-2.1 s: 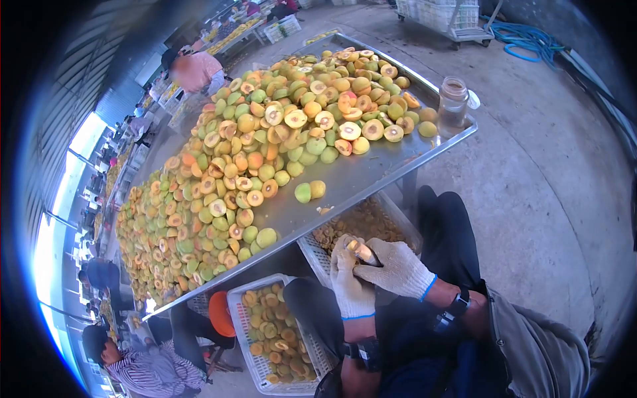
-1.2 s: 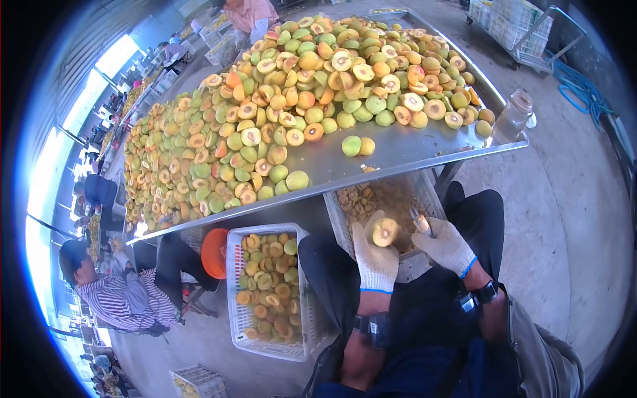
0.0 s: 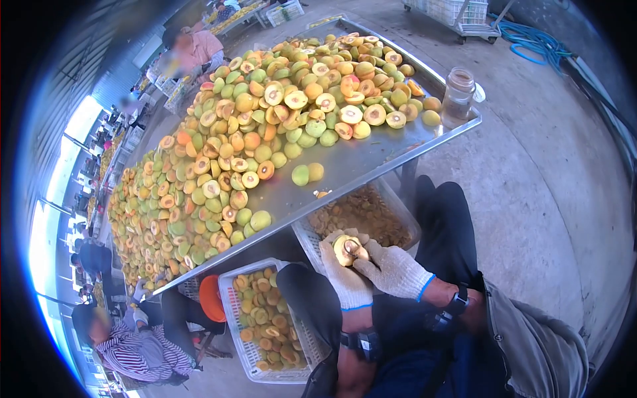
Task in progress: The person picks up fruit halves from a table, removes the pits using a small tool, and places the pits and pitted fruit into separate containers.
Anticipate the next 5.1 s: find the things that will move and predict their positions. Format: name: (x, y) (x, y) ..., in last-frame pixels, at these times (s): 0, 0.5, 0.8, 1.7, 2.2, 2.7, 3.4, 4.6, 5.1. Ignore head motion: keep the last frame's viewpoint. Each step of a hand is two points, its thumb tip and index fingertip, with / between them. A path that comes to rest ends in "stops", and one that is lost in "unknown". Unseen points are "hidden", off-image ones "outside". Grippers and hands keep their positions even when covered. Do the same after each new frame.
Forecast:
small metal pitting tool: (358, 251) (362, 252) (361, 252) (362, 264) (369, 263) (382, 254) (376, 234) (357, 256) (358, 254)
yellow-green peach half: (345, 250) (351, 249) (349, 250) (356, 254) (363, 253) (351, 245) (344, 249) stops
left hand: (323, 244)/(341, 234) (337, 234)/(347, 229) (328, 236)/(345, 228) (337, 231)/(366, 242) (350, 229)/(376, 248) (326, 228)/(351, 227) (319, 238)/(341, 232) (324, 241)/(344, 234) (326, 239)/(345, 235)
right hand: (357, 262)/(365, 251) (361, 260)/(365, 242) (359, 263)/(362, 240) (359, 269)/(368, 289) (369, 264)/(388, 280) (380, 251)/(395, 272) (374, 235)/(381, 242) (357, 262)/(365, 258) (361, 262)/(371, 253)

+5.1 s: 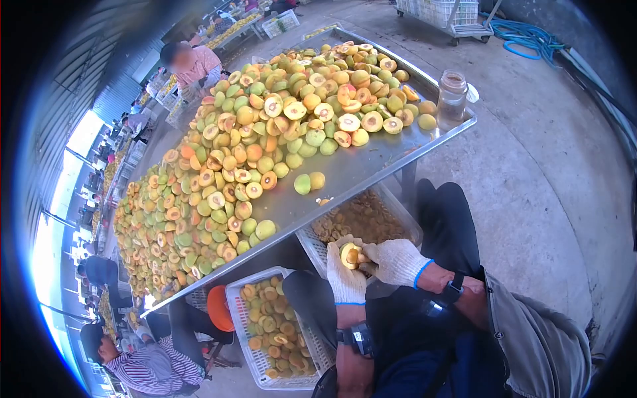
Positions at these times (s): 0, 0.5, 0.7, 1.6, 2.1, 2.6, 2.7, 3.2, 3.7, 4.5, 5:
small metal pitting tool: (361, 258) (370, 242) (367, 243) (377, 230) (383, 220) (396, 216) (391, 219) (361, 250) (361, 249) (359, 255) (355, 258)
yellow-green peach half: (350, 256) (284, 278) hidden hidden hidden hidden hidden hidden hidden hidden hidden
large yellow-green peach half: (265, 230) (265, 230) (265, 230) (265, 230) (268, 223) (269, 208) (292, 215) (340, 247) (347, 248) (347, 252) (342, 254)
left hand: (329, 244)/(348, 240) (280, 270)/(280, 264) (243, 294)/(238, 287) (346, 238)/(348, 235) (275, 226)/(260, 221) (274, 213)/(269, 207) (282, 220)/(289, 209) (313, 246)/(334, 228) (317, 247)/(344, 230) (322, 246)/(343, 233) (316, 249)/(337, 235)
right hand: (364, 265)/(374, 257) (370, 252)/(382, 246) (366, 250)/(378, 247) (377, 233)/(381, 254) (383, 224)/(385, 241) (399, 210)/(389, 228) (396, 211)/(384, 229) (364, 259)/(370, 257) (361, 254)/(368, 253) (357, 260)/(365, 256) (353, 263)/(362, 260)

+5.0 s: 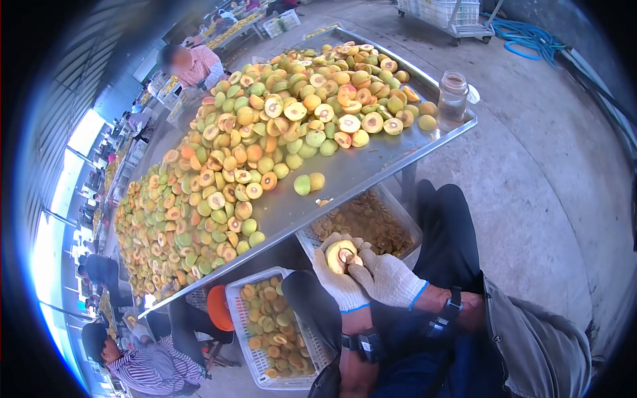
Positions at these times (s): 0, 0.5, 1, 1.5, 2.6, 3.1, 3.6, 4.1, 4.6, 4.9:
small metal pitting tool: (353, 260) (354, 261) (351, 264) (353, 266) (360, 270) (364, 271) (369, 268) (368, 237) (357, 251) (373, 225)
large yellow-green peach half: (340, 256) (343, 256) (339, 257) (343, 256) (354, 260) (363, 259) (366, 252) (340, 248) (346, 245) (346, 251)
left hand: (315, 251)/(336, 237) (321, 249)/(340, 238) (311, 249)/(336, 239) (310, 237)/(347, 242) (328, 238)/(366, 250) (336, 239)/(372, 246) (341, 232)/(370, 237) (317, 241)/(337, 231) (324, 241)/(342, 231) (330, 245)/(339, 237)
right hand: (352, 264)/(361, 262) (352, 266)/(358, 265) (351, 271)/(357, 274) (352, 272)/(361, 289) (359, 272)/(363, 293) (370, 273)/(385, 285) (373, 264)/(394, 279) (375, 240)/(385, 259) (350, 259)/(355, 254) (363, 242)/(366, 243)

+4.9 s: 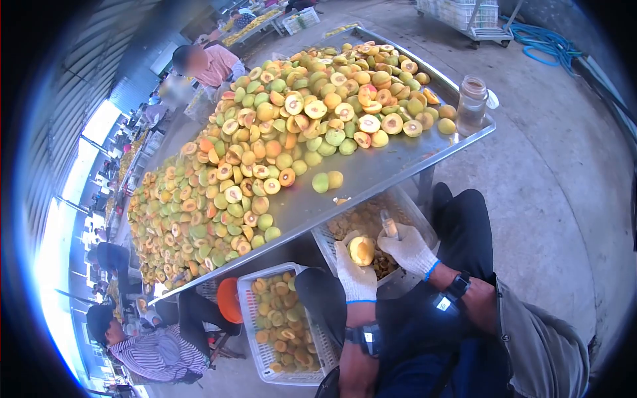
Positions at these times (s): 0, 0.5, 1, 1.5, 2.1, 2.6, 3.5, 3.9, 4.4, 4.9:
small metal pitting tool: (389, 226) (395, 226) (395, 227) (379, 231) (378, 243) (380, 246) (388, 249) (394, 244) (391, 243) (387, 246)
green-skinned peach half: (320, 182) (320, 182) (322, 177) (349, 224) (366, 239) (371, 241) (378, 245) (369, 241) (374, 245) (376, 241)
left hand: (346, 244)/(355, 236) (244, 282)/(238, 279) (328, 175)/(313, 171) (329, 221)/(340, 206) (335, 238)/(357, 222) (339, 236)/(363, 227) (362, 231)/(376, 228) (341, 234)/(362, 220) (359, 242)/(372, 227) (361, 254)/(366, 225)
right hand: (379, 243)/(381, 243) (393, 236)/(398, 225) (392, 235)/(395, 224) (383, 239)/(382, 240) (378, 252)/(387, 246) (381, 253)/(387, 243) (390, 258)/(398, 252) (393, 255)/(401, 253) (393, 252)/(405, 249) (387, 257)/(399, 253)

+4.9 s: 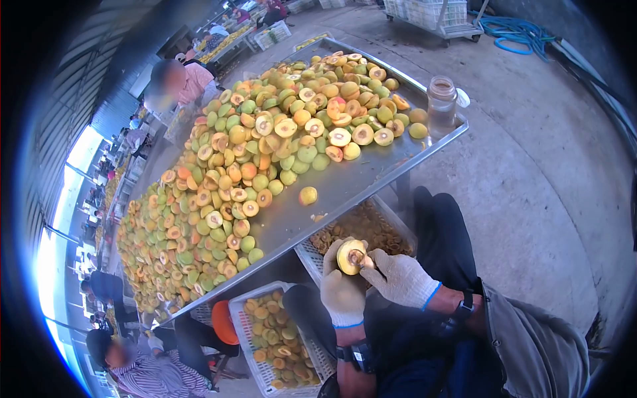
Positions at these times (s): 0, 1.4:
small metal pitting tool: (363, 261) (368, 273)
left hand: (337, 272)/(340, 242) (318, 254)/(358, 243)
right hand: (364, 272)/(377, 266) (368, 276)/(375, 295)

